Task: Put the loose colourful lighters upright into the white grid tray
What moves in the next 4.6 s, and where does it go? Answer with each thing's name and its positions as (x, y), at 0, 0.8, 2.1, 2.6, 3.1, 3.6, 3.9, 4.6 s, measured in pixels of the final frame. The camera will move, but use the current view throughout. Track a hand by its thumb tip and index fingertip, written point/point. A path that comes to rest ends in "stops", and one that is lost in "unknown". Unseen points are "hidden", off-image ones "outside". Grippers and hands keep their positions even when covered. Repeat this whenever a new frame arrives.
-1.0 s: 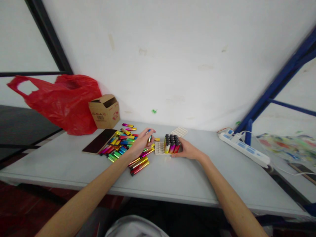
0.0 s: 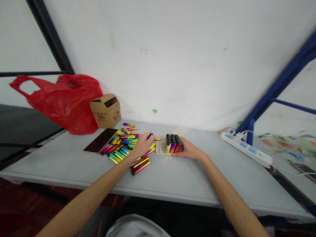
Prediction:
blue and gold lighter: (150, 136) (153, 134) (162, 138) stops
red and gold lighter: (157, 139) hidden hidden hidden (155, 139) (154, 128) (154, 130) (153, 134)
left hand: (154, 136)/(151, 142) (161, 134)/(158, 137) (164, 138)/(165, 139) (164, 139)/(168, 136) (153, 138)/(155, 138) (156, 129)/(155, 128) (158, 127)/(156, 129) (156, 127)/(155, 137)

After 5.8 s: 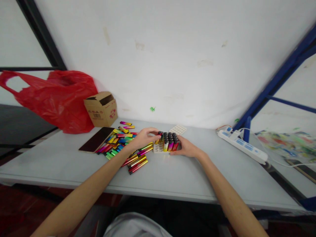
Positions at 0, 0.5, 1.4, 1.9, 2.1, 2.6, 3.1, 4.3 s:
silver and gold lighter: hidden hidden (143, 135) (146, 134) (147, 128) (151, 128) (149, 133) (149, 135)
left hand: (162, 137)/(162, 136) (162, 139)/(164, 139) (148, 137)/(146, 139) (151, 135)/(148, 134) (152, 130)/(150, 123) (152, 130)/(152, 124) (156, 129)/(154, 129) (152, 130)/(151, 137)

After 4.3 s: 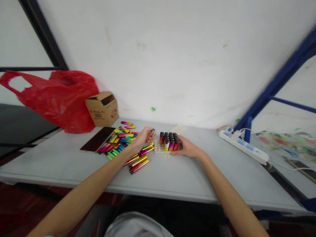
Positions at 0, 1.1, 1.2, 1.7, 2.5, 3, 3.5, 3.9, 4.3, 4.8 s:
silver and gold lighter: (150, 135) (161, 137) (161, 137) (162, 139) stops
red and gold lighter: hidden hidden hidden hidden (140, 135) (144, 124) (149, 131) (150, 134) (150, 134) (156, 135)
left hand: (153, 130)/(152, 137) (162, 138)/(163, 136) (163, 139)/(164, 137) (164, 143)/(163, 135) (139, 133)/(142, 134) (146, 125)/(147, 123) (156, 128)/(153, 133) (153, 125)/(152, 136) (153, 130)/(150, 137) (161, 135)/(156, 137)

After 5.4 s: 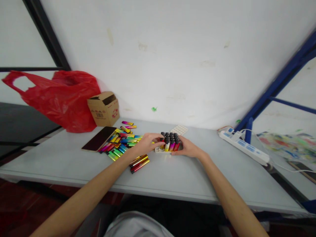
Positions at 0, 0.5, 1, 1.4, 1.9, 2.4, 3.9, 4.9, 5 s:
blue and gold lighter: hidden hidden (140, 135) (142, 134) (148, 129) (148, 132) (159, 139) (162, 145) (163, 145)
left hand: (164, 144)/(165, 142) (165, 144)/(164, 135) (143, 138)/(142, 140) (145, 136)/(145, 134) (148, 126)/(146, 121) (153, 131)/(151, 129) (160, 137)/(161, 137) (164, 144)/(165, 141) (163, 144)/(164, 141)

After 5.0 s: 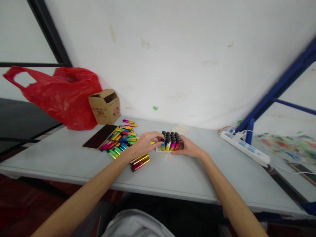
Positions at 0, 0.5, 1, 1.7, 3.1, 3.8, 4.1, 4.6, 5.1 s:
magenta and gold lighter: (148, 149) (148, 149) (148, 148) (150, 125) (149, 132) (152, 134) (151, 131) (158, 136) (159, 136)
left hand: (163, 143)/(165, 140) (160, 139)/(159, 137) (150, 150)/(147, 151) (154, 125)/(152, 125) (152, 126)/(154, 134) (154, 130)/(156, 134) (156, 130)/(157, 130) (161, 139)/(161, 138) (150, 138)/(148, 136)

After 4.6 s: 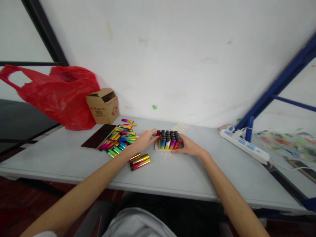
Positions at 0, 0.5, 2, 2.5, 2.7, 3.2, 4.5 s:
green and gold lighter: (147, 143) (147, 143) (146, 127) (147, 129) (146, 131) (147, 132) (159, 137)
left hand: (161, 138)/(161, 137) (150, 137)/(148, 135) (151, 131)/(152, 124) (155, 126)/(157, 129) (149, 123)/(149, 133) (150, 128)/(149, 135) (159, 137)/(162, 128)

